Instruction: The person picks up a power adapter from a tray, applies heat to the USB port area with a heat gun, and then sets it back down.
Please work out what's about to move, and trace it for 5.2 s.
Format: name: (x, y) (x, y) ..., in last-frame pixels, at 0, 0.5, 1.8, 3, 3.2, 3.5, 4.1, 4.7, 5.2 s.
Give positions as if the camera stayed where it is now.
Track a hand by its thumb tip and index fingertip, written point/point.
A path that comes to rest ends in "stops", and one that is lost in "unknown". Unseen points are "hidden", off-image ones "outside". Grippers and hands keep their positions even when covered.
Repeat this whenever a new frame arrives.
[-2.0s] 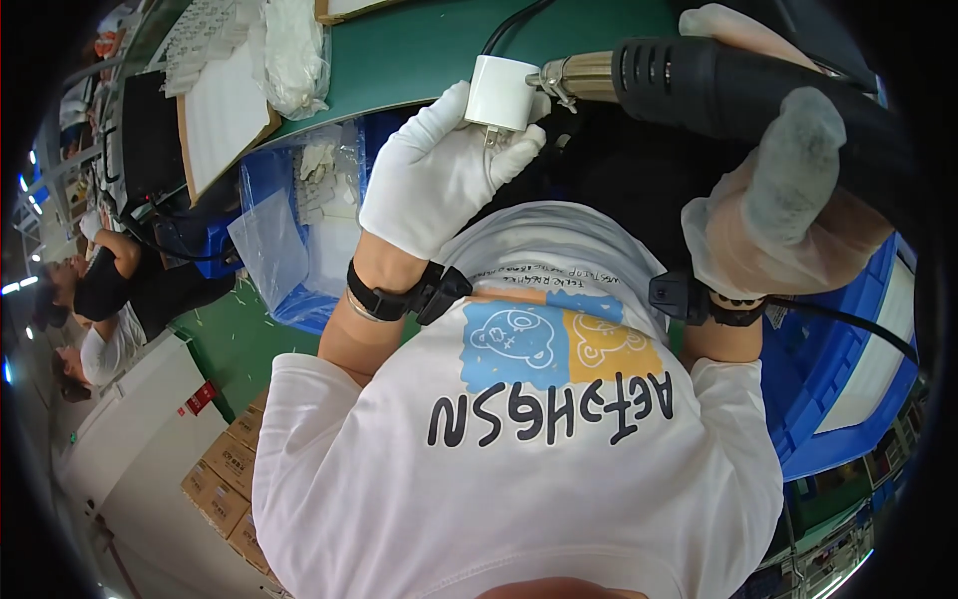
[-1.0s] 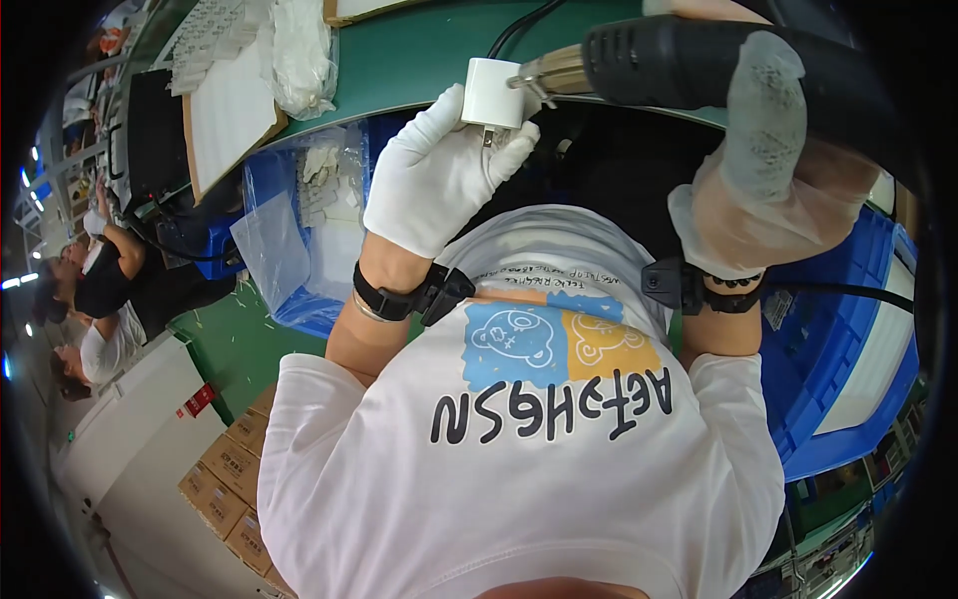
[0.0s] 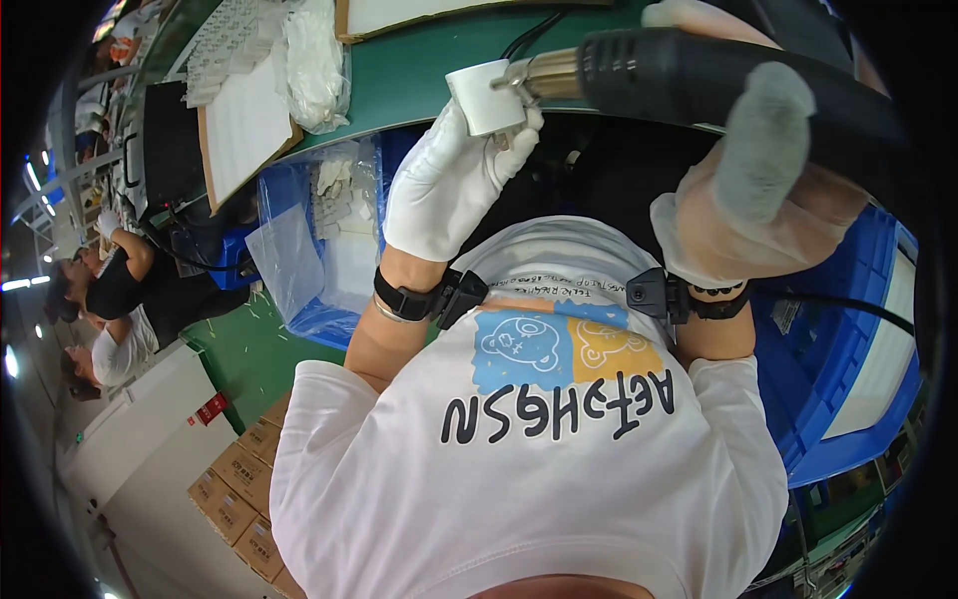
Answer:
black heat gun with metal nozzle: (689, 78) (693, 113) (681, 124) (739, 128) (680, 111) (796, 134) (783, 149) (819, 169) (831, 184)
white USB power adapter: (486, 99) (483, 96) (488, 94) (471, 100) (461, 102) (262, 101) hidden hidden hidden
left hand: (444, 109)/(498, 79) (445, 111)/(498, 80) (443, 102)/(504, 81) (490, 127)/(418, 62) (491, 133)/(414, 68) (285, 115)/(235, 92) (223, 82)/(215, 60) outside outside
right hand: (808, 123)/(821, 41) (776, 83)/(760, 5) (764, 176)/(757, 35) (821, 173)/(849, 89) (768, 188)/(818, 58) (857, 190)/(834, 87) (815, 177)/(819, 105) (857, 221)/(863, 149) (880, 250)/(876, 163)

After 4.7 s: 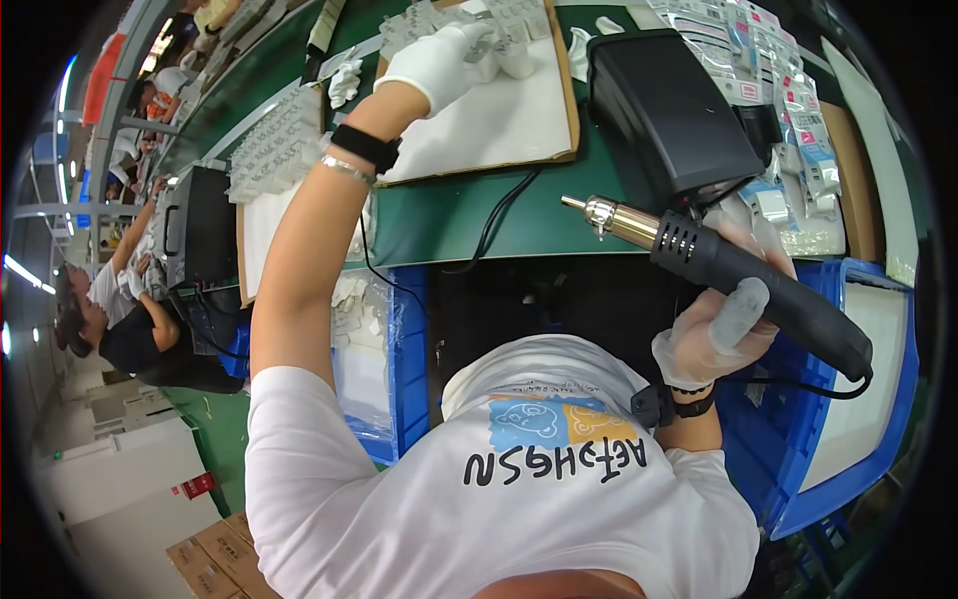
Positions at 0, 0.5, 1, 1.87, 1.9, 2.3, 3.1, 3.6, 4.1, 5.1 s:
black heat gun with metal nozzle: (726, 267) (739, 273) (719, 256) (661, 278) (659, 274) (643, 274) stops
white USB power adapter: hidden (456, 110) (456, 167) (510, 273) (510, 273) hidden hidden (508, 276) (509, 277) (496, 275)
left hand: (475, 59)/(491, 29) (471, 126)/(465, 87) (470, 202)/(457, 144) (526, 307)/(512, 245) (526, 308)/(512, 247) unknown
right hand: (753, 294)/(769, 231) (779, 306)/(785, 235) (770, 297)/(787, 209) (718, 312)/(682, 234) (712, 303)/(682, 230) (640, 281)/(632, 228) (700, 284)/(645, 222) (693, 272)/(660, 222) (684, 242)/(663, 208) (691, 285)/(645, 240)

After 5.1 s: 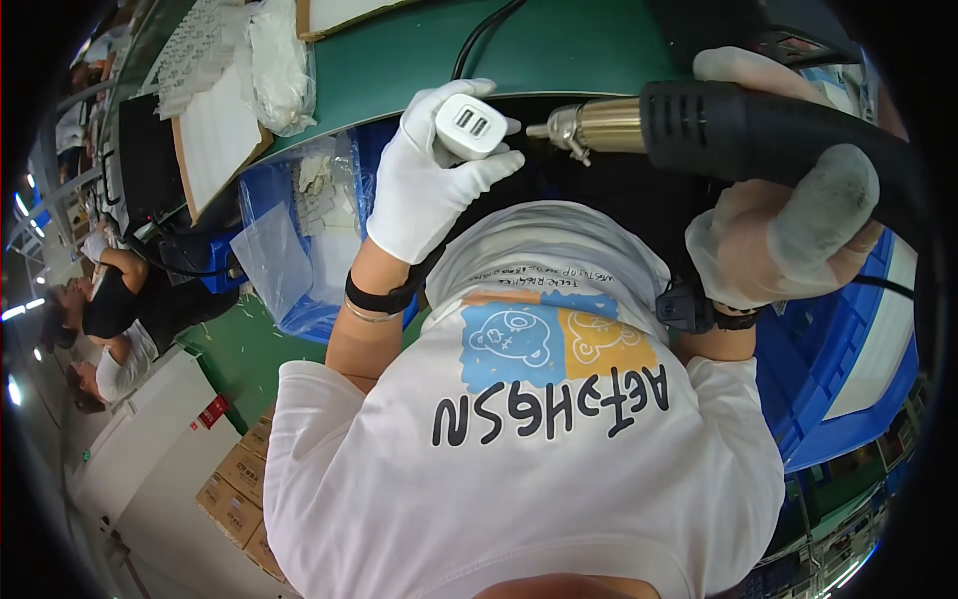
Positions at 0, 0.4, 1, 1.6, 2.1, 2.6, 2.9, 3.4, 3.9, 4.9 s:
black heat gun with metal nozzle: (744, 133) (737, 143) (727, 138) (708, 152) (700, 159) (700, 147) (691, 163) (703, 142) (703, 148) (773, 140)
white USB power adapter: (470, 127) (466, 125) (469, 128) (469, 127) (471, 122) (470, 121) (464, 115) (462, 114) (465, 113) (459, 101)
left hand: (514, 164)/(480, 92) (520, 144)/(495, 95) (514, 146)/(497, 95) (518, 146)/(479, 92) (510, 141)/(475, 89) (503, 139)/(464, 83) (496, 137)/(459, 80) (491, 136)/(454, 76) (491, 134)/(458, 75) (390, 76)/(510, 80)
right hand: (844, 188)/(718, 82) (861, 219)/(724, 76) (845, 221)/(717, 82) (828, 271)/(686, 105) (827, 295)/(709, 103) (822, 274)/(698, 106) (821, 244)/(692, 94) (834, 226)/(705, 81) (826, 283)/(701, 102) (873, 233)/(795, 63)

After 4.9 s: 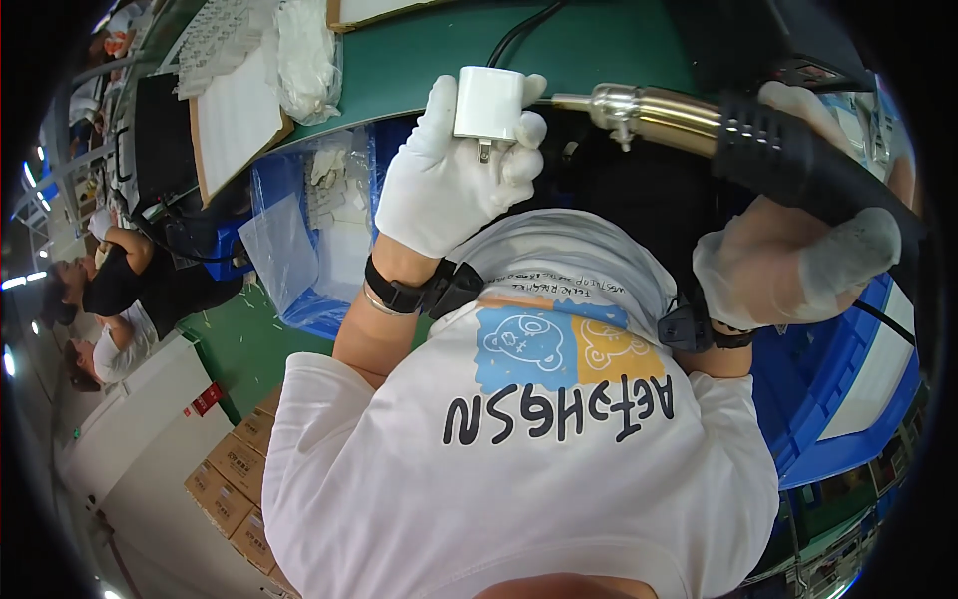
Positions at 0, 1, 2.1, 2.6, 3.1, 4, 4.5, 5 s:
black heat gun with metal nozzle: (786, 165) (744, 147) (822, 197) (821, 211) (836, 190) (754, 169) (727, 164) (728, 168)
white USB power adapter: hidden hidden outside outside (446, 35) (530, 140) stops
left hand: (422, 75)/(538, 89) (516, 140)/(467, 79) (207, 80)/(188, 69) outside (480, 93)/(446, 10) (526, 179)/(515, 102) stops
right hand: (872, 254)/(810, 93) (830, 223)/(827, 71) (866, 252)/(873, 168) (868, 277)/(884, 185) (903, 282)/(892, 170) (845, 265)/(750, 111) (826, 258)/(724, 131) (828, 245)/(738, 121)

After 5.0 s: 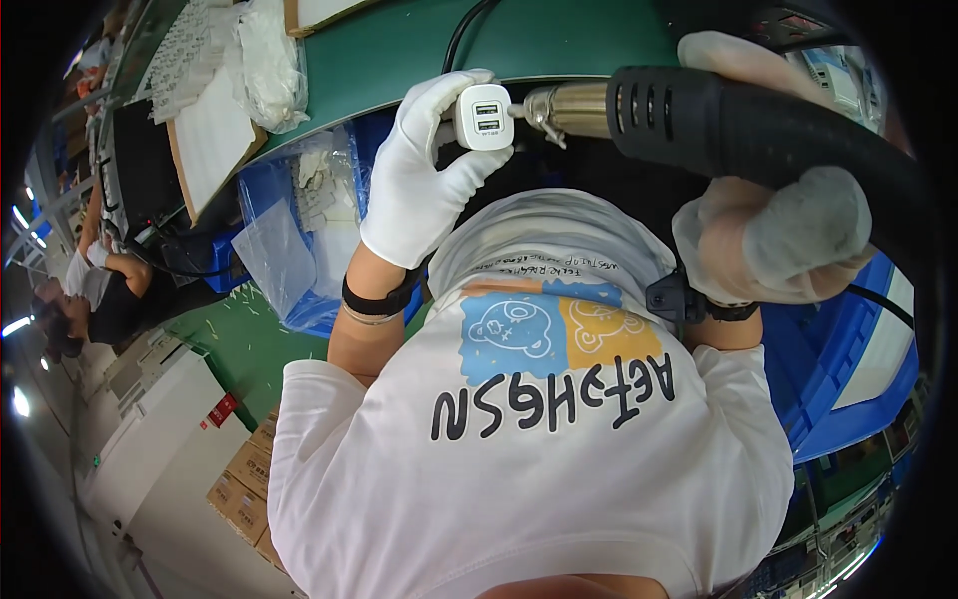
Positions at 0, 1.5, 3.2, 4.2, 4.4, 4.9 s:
black heat gun with metal nozzle: (716, 123) (740, 118) hidden (679, 116) (688, 115) (693, 106)
white USB power adapter: (484, 117) (464, 123) (445, 129) stops
left hand: (503, 159)/(481, 81) (507, 146)/(476, 88) (510, 131)/(478, 92) (515, 131)/(466, 86) (512, 135)/(465, 86) (506, 139)/(462, 85)
right hand: (850, 214)/(724, 70) (879, 197)/(758, 42) unknown

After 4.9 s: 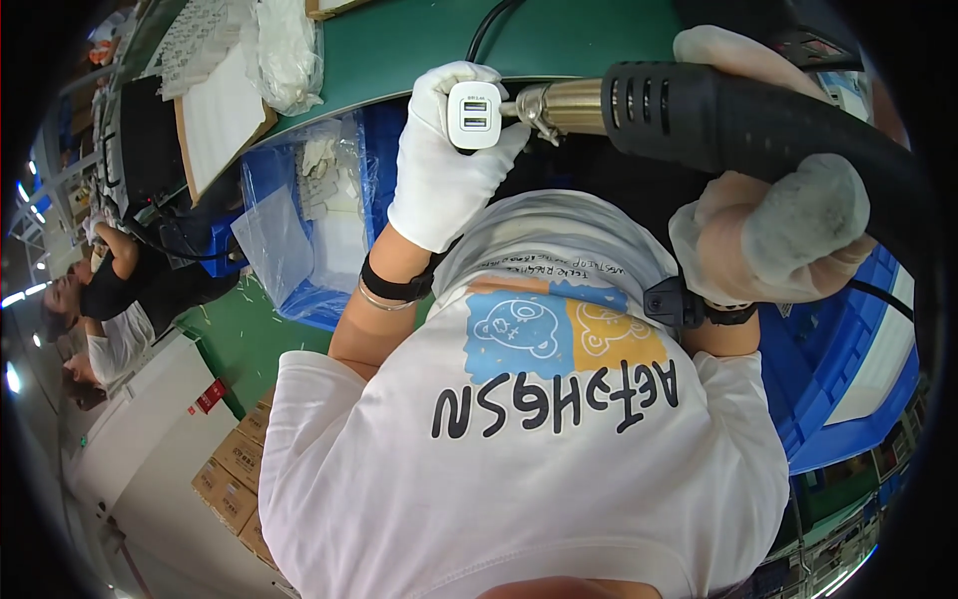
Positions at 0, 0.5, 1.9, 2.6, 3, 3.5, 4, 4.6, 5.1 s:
black heat gun with metal nozzle: (714, 118) (704, 131) (715, 128) (707, 112) (709, 94) (708, 123) (700, 121) (698, 101) (790, 118)
white USB power adapter: (474, 115) (465, 104) (467, 103) (459, 102) (466, 103) (455, 95) (461, 94) (462, 101) (472, 97)
left hand: (523, 136)/(484, 79) (505, 132)/(468, 68) (501, 124)/(463, 68) (500, 119)/(455, 64) (504, 122)/(461, 67) (504, 116)/(452, 61) (508, 116)/(457, 59) (511, 119)/(467, 66) (492, 121)/(495, 79)
right hand: (734, 160)/(716, 99) (828, 211)/(695, 59) (806, 205)/(675, 61) (798, 169)/(714, 74) (804, 170)/(767, 28) (836, 188)/(699, 63) (823, 215)/(701, 57) (803, 188)/(765, 25) unknown

